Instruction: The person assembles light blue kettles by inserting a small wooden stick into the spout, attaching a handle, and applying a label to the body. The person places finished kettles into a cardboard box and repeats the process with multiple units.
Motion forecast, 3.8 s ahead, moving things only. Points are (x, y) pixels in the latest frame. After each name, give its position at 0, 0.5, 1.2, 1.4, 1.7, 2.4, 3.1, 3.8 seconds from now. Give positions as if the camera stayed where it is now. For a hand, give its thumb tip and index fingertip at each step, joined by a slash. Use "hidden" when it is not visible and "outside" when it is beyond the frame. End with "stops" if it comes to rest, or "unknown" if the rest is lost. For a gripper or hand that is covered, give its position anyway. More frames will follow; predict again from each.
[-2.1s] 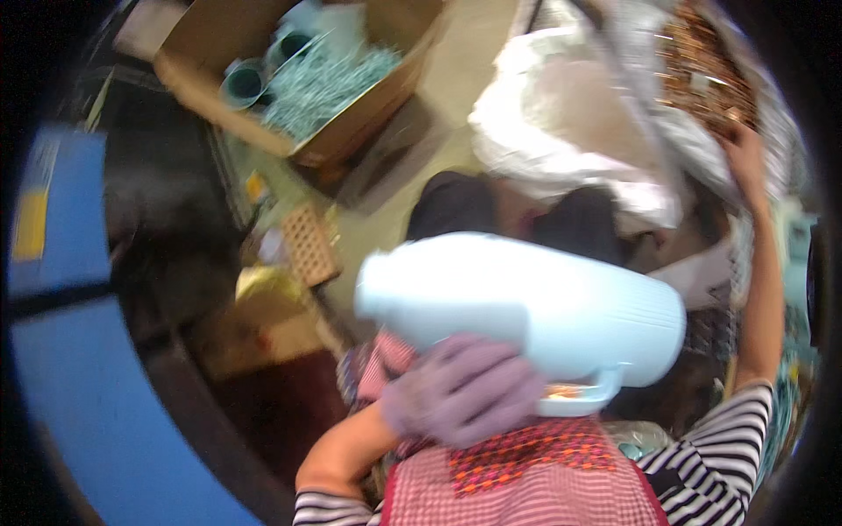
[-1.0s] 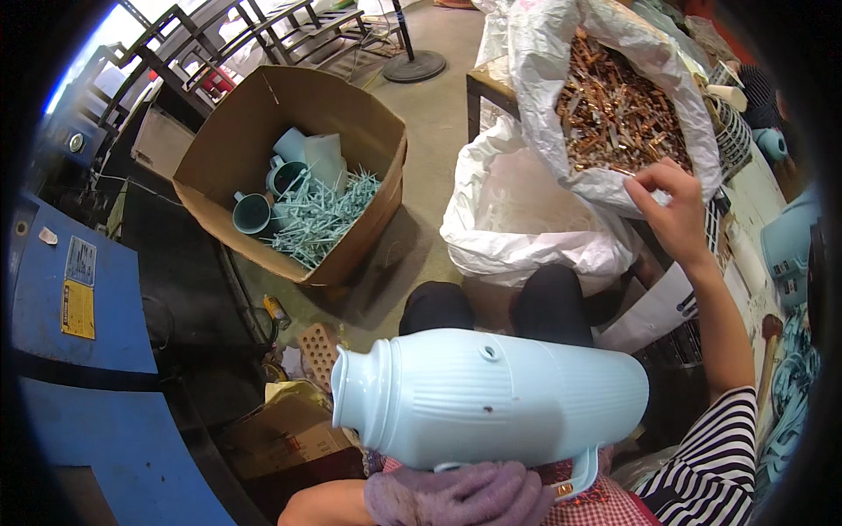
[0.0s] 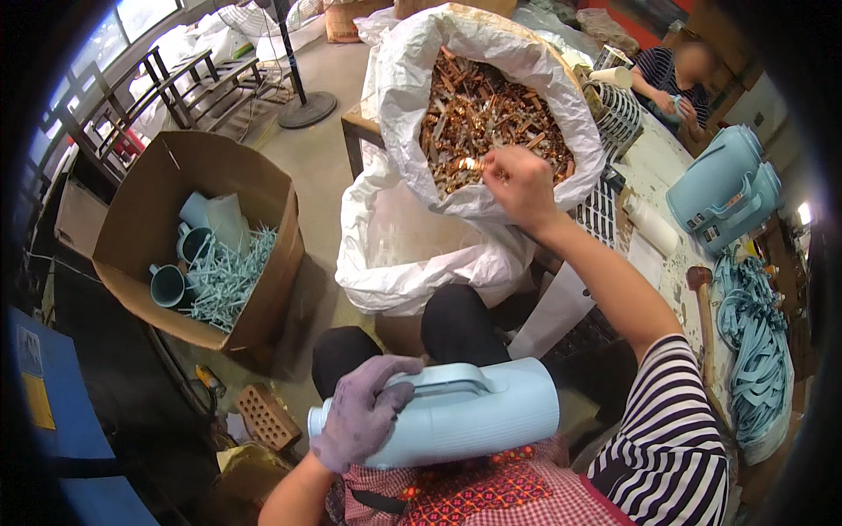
light blue plastic kettle body: (441, 414) (435, 414) (431, 411) (446, 408) (568, 373) (615, 341) (623, 340) (407, 379)
wooden-handled mallet: (705, 313) (705, 313) (705, 313) (705, 313) (705, 313) (684, 261) (638, 269) (703, 301)
small copper badge strip: (471, 164) (410, 352) (423, 359) (498, 342) (595, 313) (634, 283) hidden hidden
left hand: (405, 388)/(414, 368) (398, 349)/(403, 342) (409, 358)/(404, 339) (420, 363)/(407, 340) (468, 362)/(459, 287) (551, 267)/(549, 268) (562, 271)/(555, 272) (341, 265)/(322, 289)
right hand: (490, 170)/(494, 171) (435, 354)/(433, 349) (434, 368)/(435, 358) (431, 367)/(440, 352) (604, 318)/(596, 328) (669, 278)/(674, 246) (642, 284)/(636, 274) (577, 235)/(579, 220)

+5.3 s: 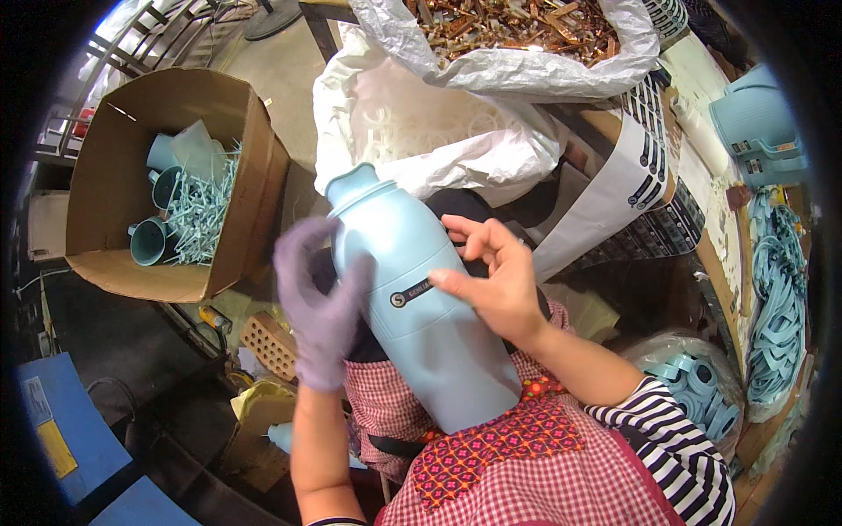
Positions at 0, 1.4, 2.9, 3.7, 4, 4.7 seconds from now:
light blue plastic kettle body: (424, 305) (420, 303) (447, 313) (449, 311) (401, 312) (409, 304)
light blue round base cap: hidden hidden hidden hidden (696, 372) (602, 292)
rectangular black product label: hidden (686, 216) (491, 399) (483, 396) (436, 408) (489, 331)
left hand: (366, 260)/(326, 218) (343, 186)/(343, 173) (453, 345)/(444, 287) (326, 246)/(276, 202) (303, 178)/(326, 178) (238, 348)/(270, 313)
right hand: (439, 275)/(453, 258) (666, 204)/(671, 201) (652, 376)/(660, 377) (663, 404)/(668, 415) (678, 381)/(694, 380) (592, 342)/(611, 300)

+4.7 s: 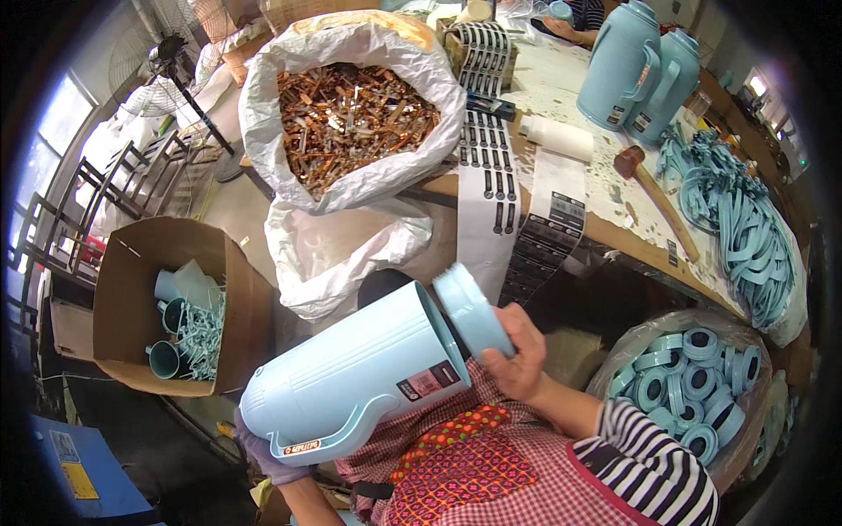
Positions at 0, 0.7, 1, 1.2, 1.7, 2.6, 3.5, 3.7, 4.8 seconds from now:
light blue plastic kettle body: (355, 372) (347, 336) (377, 340) (384, 361) (343, 341) (373, 335) (352, 371) (363, 392) (413, 400)
light blue round base cap: (474, 313) (475, 273) (503, 298) (502, 330) (467, 253) (479, 304) hidden hidden hidden
light blue arched carrying handle: hidden hidden hidden hidden hidden hidden hidden (679, 132) (308, 277)
narrow black logo sticker: hidden hidden (267, 366) (278, 355) (279, 409) (288, 332) hidden hidden hidden
left hand: (234, 410)/(254, 385) (226, 404)/(222, 386) (237, 398)/(222, 375) (241, 383)/(259, 363) (193, 403)/(199, 371) (229, 374)/(251, 354) (356, 457)/(376, 416) (317, 466)/(336, 388) (328, 380)/(325, 373)
right hand: (481, 355)/(489, 316) (485, 308)/(474, 281) (502, 363)/(495, 306) (499, 404)/(496, 352) (481, 252)/(454, 251) (557, 289)/(471, 219) (689, 213)/(692, 212) (673, 161)/(666, 166) (375, 301)/(384, 332)

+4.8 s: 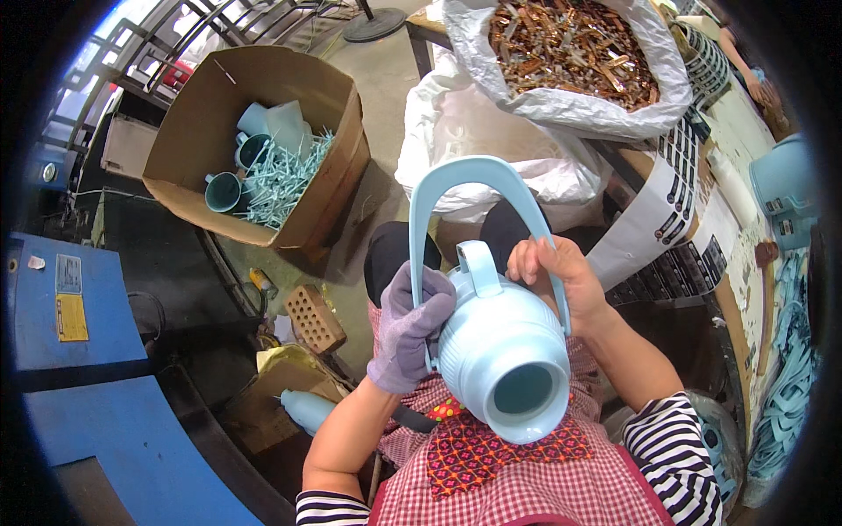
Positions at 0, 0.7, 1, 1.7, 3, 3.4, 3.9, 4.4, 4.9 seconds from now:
light blue plastic kettle body: (500, 348) (504, 276) (636, 238) hidden hidden hidden hidden (746, 93) (746, 93)
light blue plastic kettle body: (309, 412) (309, 412) (309, 412) hidden (339, 417) (303, 447) (276, 376) (331, 389) (348, 402)
light blue arched carrying handle: (480, 171) (528, 461) (546, 288) (755, 152) hidden hidden hidden hidden hidden
left hand: (450, 300)/(443, 287) (472, 325)/(462, 311) (392, 171)/(421, 146) (392, 254)/(400, 244) (351, 439)/(360, 436) (359, 438)/(351, 428) (328, 378)/(334, 351) (302, 366)/(233, 305) (299, 327)/(258, 302)
right hand: (546, 239)/(533, 274) (579, 268)/(543, 199) (705, 140)/(683, 135) (797, 241)/(782, 235) (701, 137)/(695, 125) (411, 354)/(395, 349) (376, 370)/(348, 360) (504, 365)/(495, 352) (515, 382)/(514, 371)

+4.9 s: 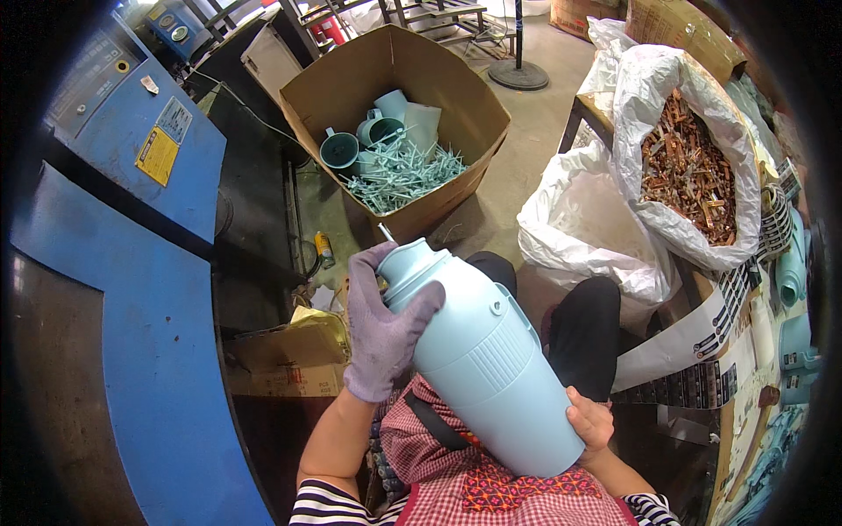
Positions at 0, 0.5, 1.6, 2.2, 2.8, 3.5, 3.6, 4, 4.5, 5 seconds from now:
light blue plastic kettle body: (483, 362) (471, 344) (536, 299) (628, 349) (559, 357) (574, 324) (558, 330) (546, 341) (549, 341) (570, 378)
small copper badge strip: hidden hidden hidden hidden (705, 210) (586, 331) (551, 357) (519, 374) hidden hidden
left hand: (439, 288)/(393, 251) (332, 245)/(346, 234) (552, 354)/(544, 217) (598, 427)/(613, 377) (491, 384)/(487, 294) (524, 361)/(539, 352) (525, 368)/(537, 357) (510, 410)/(525, 354) (513, 393)/(521, 357) (530, 342)/(537, 325)
right hand: (553, 422)/(566, 407) (545, 395)/(549, 363) (610, 251)/(615, 244) (634, 427)/(648, 411) (709, 212)/(711, 215) (556, 346)/(556, 339) (557, 362)/(560, 357) (534, 393)/(535, 380) (535, 401)/(534, 375) (704, 204)/(706, 201)

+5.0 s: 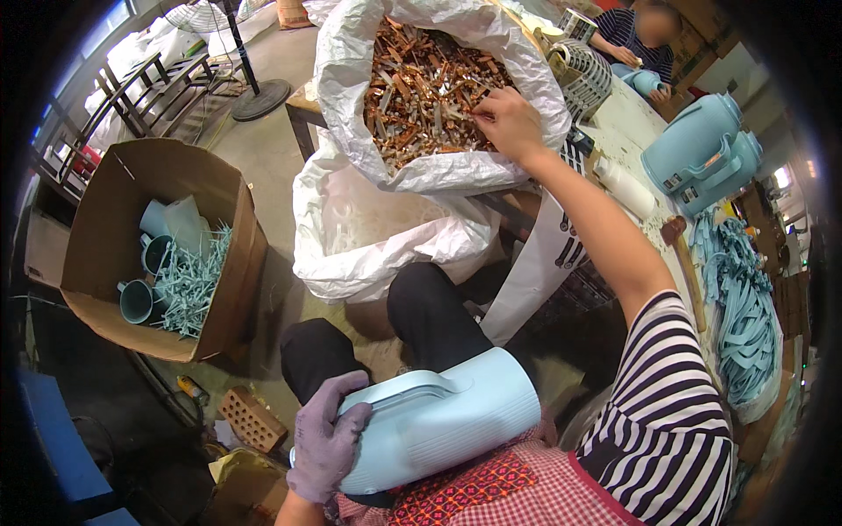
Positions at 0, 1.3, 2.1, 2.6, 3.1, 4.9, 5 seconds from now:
light blue plastic kettle body: (428, 423) (399, 434) (585, 301) (575, 299) (578, 299) (387, 364) (382, 363)
wooden-handled mallet: (685, 263) hidden (682, 238) (643, 226) (648, 224) (648, 270) (648, 270)
small copper badge strip: (476, 114) (390, 375) (600, 235) (578, 228) (585, 230) hidden hidden
left hand: (367, 410)/(364, 386) (386, 376)/(371, 353) (497, 216)/(492, 224) (487, 215)/(481, 223) (483, 218)/(479, 230) (328, 320)/(312, 296) (329, 323)/(314, 298)
right hand: (477, 116)/(479, 111) (404, 376)/(397, 366) (673, 241)/(683, 224) (608, 250)/(602, 223) (620, 252)/(608, 218) (394, 350)/(394, 347) (382, 356)/(381, 353)

